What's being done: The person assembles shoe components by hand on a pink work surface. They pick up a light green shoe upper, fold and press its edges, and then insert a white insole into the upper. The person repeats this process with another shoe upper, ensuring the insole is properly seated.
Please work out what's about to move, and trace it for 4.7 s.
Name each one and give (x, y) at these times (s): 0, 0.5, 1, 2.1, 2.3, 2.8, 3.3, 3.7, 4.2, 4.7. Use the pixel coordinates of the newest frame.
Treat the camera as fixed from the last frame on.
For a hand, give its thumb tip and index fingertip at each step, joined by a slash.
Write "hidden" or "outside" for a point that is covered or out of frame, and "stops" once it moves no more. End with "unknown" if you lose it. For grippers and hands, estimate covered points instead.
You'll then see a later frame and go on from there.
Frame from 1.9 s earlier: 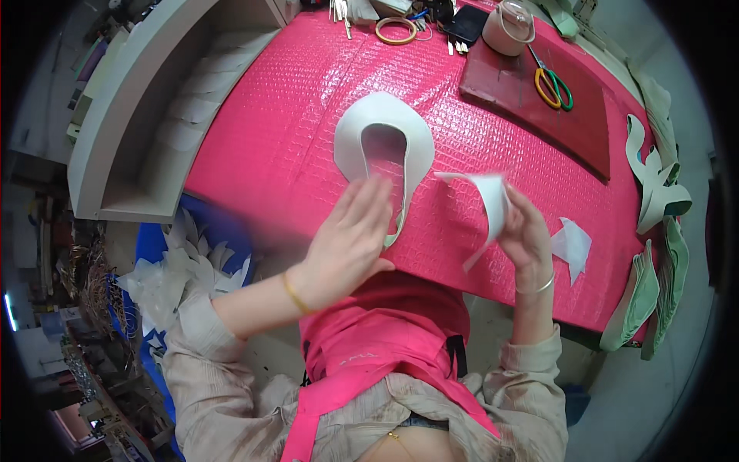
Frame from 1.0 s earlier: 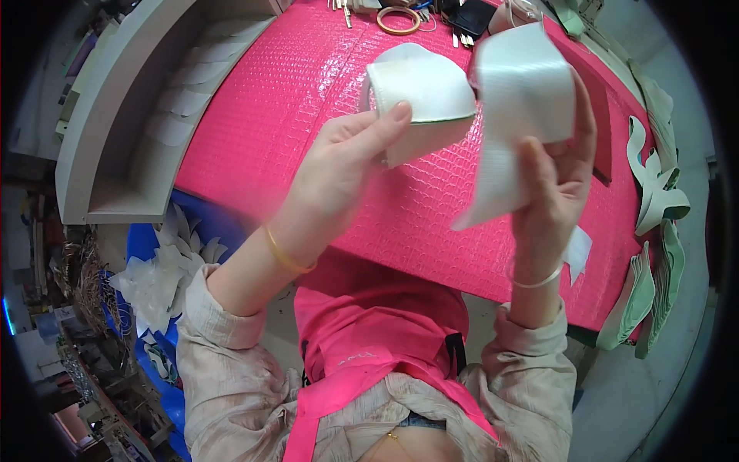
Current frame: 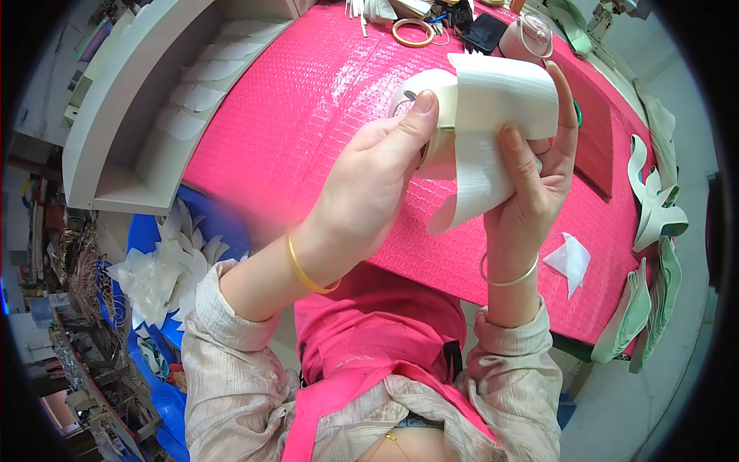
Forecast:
light green shoe upper with white and teal backing: (434, 115) (429, 101) (438, 169) (435, 122) (442, 129) (424, 148) (430, 152) (441, 161) (436, 156) (413, 150)
white fabric reinforcement piece: (494, 129) (497, 117) (495, 97) (486, 221) (467, 171) (431, 202) (424, 212) (430, 222) (424, 196) (404, 160)
left hand: (420, 94)/(474, 114) (464, 106)/(484, 126) (486, 15)/(513, 41) (425, 195)/(435, 180) (425, 213)/(434, 199) (410, 221)/(422, 200) (421, 219)/(419, 172) (413, 243)/(416, 205) (406, 200)/(410, 193) (367, 122)/(391, 130)
right hand: (507, 123)/(552, 71) (509, 118)/(548, 70) (494, 147)/(561, 112) (493, 222)/(506, 184) (483, 136)/(487, 131) (426, 166)/(432, 163) (437, 177)/(446, 164) (427, 199)/(431, 180) (462, 137)/(437, 159) (420, 203)/(409, 195)

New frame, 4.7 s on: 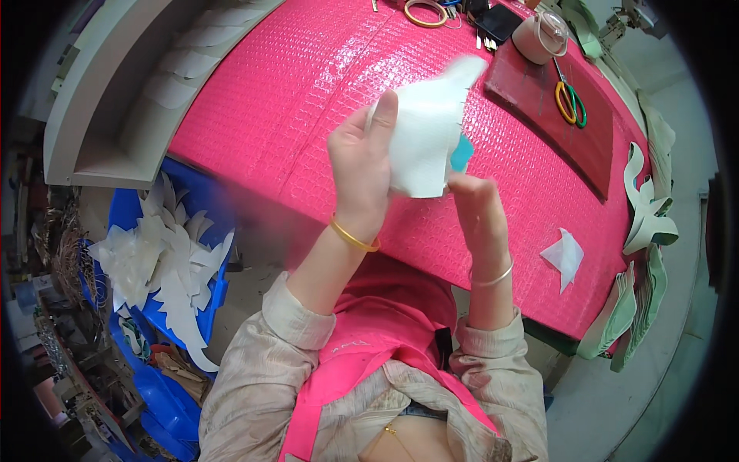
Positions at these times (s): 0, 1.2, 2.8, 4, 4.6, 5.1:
light green shoe upper with white and teal backing: (425, 129) (426, 119) (430, 114) (455, 96) (483, 143) (458, 122)
white fabric reinforcement piece: (421, 139) (429, 116) (431, 109) hidden hidden hidden
left hand: (387, 93)/(408, 106) (392, 121)/(422, 124) (395, 154)/(396, 125) (301, 7)/outside (429, 9)/(490, 48) (425, 168)/(455, 163)
right hand: (435, 186)/(423, 176) (447, 178)/(441, 170) (406, 154)/(407, 130) (581, 82)/(571, 74) (560, 65)/(543, 59) (508, 69)/(492, 90)

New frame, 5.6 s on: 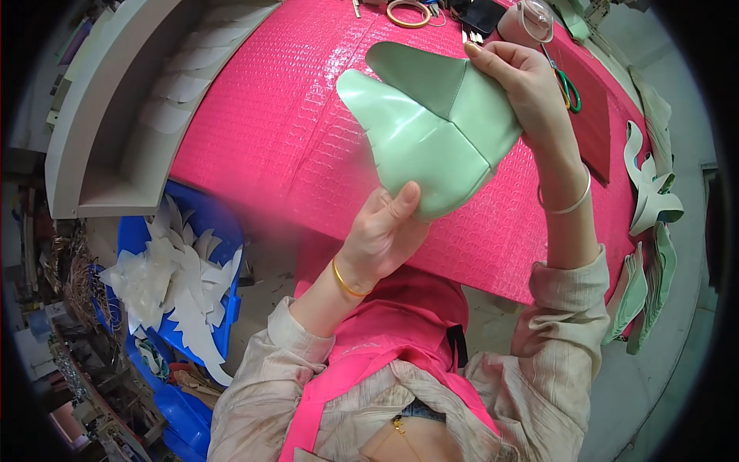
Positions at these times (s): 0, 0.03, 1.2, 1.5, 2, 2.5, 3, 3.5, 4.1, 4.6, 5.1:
light green shoe upper with white and teal backing: (439, 133) (437, 134) (417, 166) (415, 160) (401, 162) (388, 149) (389, 157) (387, 159) (398, 155) (428, 150) (483, 141)
left hand: (402, 186)/(437, 151) (399, 188)/(433, 153) (420, 208)/(425, 196) (418, 187)/(422, 180) (406, 208)/(406, 204) (413, 184)/(395, 175) (416, 219)/(428, 200) (429, 215)/(435, 192) (456, 208)/(463, 187) (474, 195)/(478, 178) (467, 193)/(469, 185)
right hand: (465, 45)/(467, 69) (463, 44)/(465, 68) (479, 205)/(476, 199) (475, 182)/(475, 177) (448, 190)/(443, 183) (432, 185)/(444, 166) (435, 181)/(438, 163) (442, 174)/(441, 164) (468, 171)/(464, 159) (469, 162)/(461, 137) (486, 169)/(479, 152)

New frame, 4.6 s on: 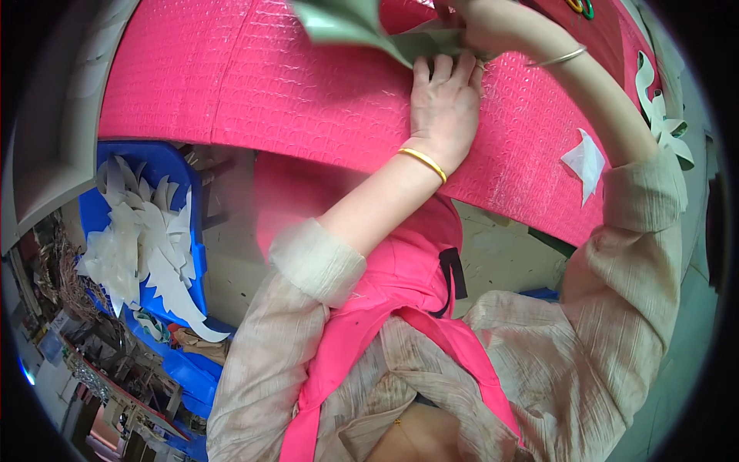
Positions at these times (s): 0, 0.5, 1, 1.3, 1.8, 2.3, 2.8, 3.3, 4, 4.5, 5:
light green shoe upper with white and teal backing: (398, 29) (476, 18) (474, 21) (519, 23) (448, 55) (440, 55) (462, 51) (456, 49) (475, 52) (480, 45) (444, 58)
left hand: (468, 84)/(471, 63) (459, 81)/(460, 71) (478, 82)/(484, 60) (477, 74)/(472, 71) (391, 139)/(402, 107) (428, 137)/(440, 103) (452, 137)/(462, 101) (478, 130)/(483, 93) (509, 128)/(504, 82) (384, 126)/(380, 106) (436, 156)/(450, 120)
right hand: (458, 42)/(444, 14) (482, 53)/(470, 33) (492, 52)/(492, 40) (527, 59)/(514, 39) (431, 80)/(422, 63) (449, 86)/(442, 72) (467, 79)/(457, 61) (486, 72)/(470, 55) (504, 54)/(496, 40) (424, 118)/(402, 72) (514, 153)/(514, 144)

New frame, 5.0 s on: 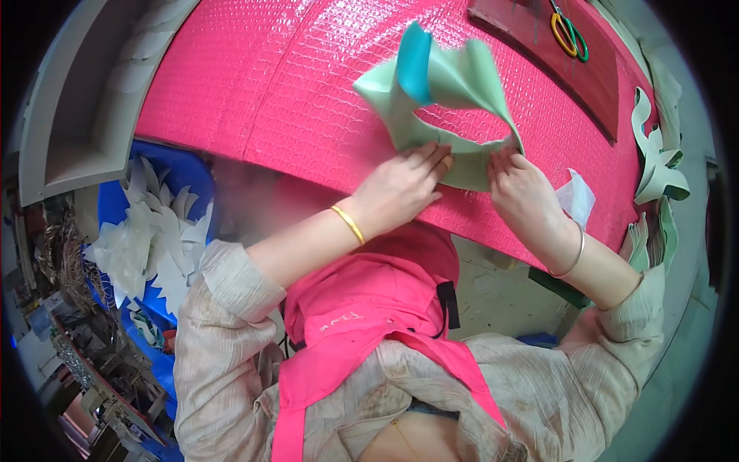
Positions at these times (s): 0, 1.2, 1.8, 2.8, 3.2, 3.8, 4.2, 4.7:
light green shoe upper with white and teal backing: (448, 106) (517, 173) (424, 105) (424, 133) (420, 164) (386, 141) (377, 159) (380, 154)
left hand: (435, 191)/(449, 160) (443, 207)/(447, 187) (356, 101)/(323, 31) (392, 143)/(382, 123) (374, 153)/(376, 135) (373, 218)/(372, 222) (384, 205)/(382, 197) (381, 206)/(380, 198)
right hand: (505, 191)/(506, 183) (505, 235)/(495, 210) (434, 100)/(445, 90) (471, 119)/(462, 105) (440, 137)/(432, 120) (413, 78)/(407, 54) (349, 130)/(337, 118) (372, 155)/(361, 153)

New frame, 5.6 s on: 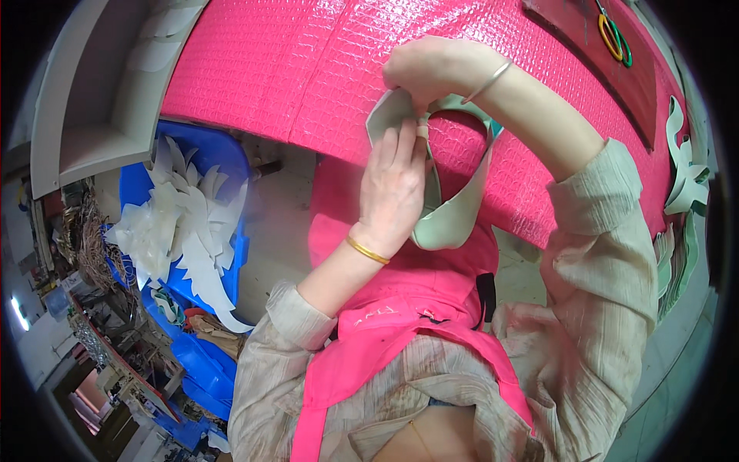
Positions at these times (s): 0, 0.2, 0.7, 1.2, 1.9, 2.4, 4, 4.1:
light green shoe upper with white and teal backing: (441, 162) (443, 164) (452, 157) (465, 144) (481, 185) (483, 184) (494, 189) (486, 181)
left hand: (426, 161)/(420, 130) (425, 150)/(425, 118) (436, 134)/(439, 103) (481, 276)/(472, 260) (453, 203)/(459, 167) (466, 175)/(472, 150) (533, 130)/(538, 129) (536, 133)/(536, 131)
right hand: (419, 104)/(413, 90) (426, 94)/(420, 79) (442, 90)/(439, 72) (462, 106)/(459, 80) (471, 135)/(468, 113) (475, 123)/(469, 105) (529, 165)/(526, 150) (530, 182)/(525, 163)

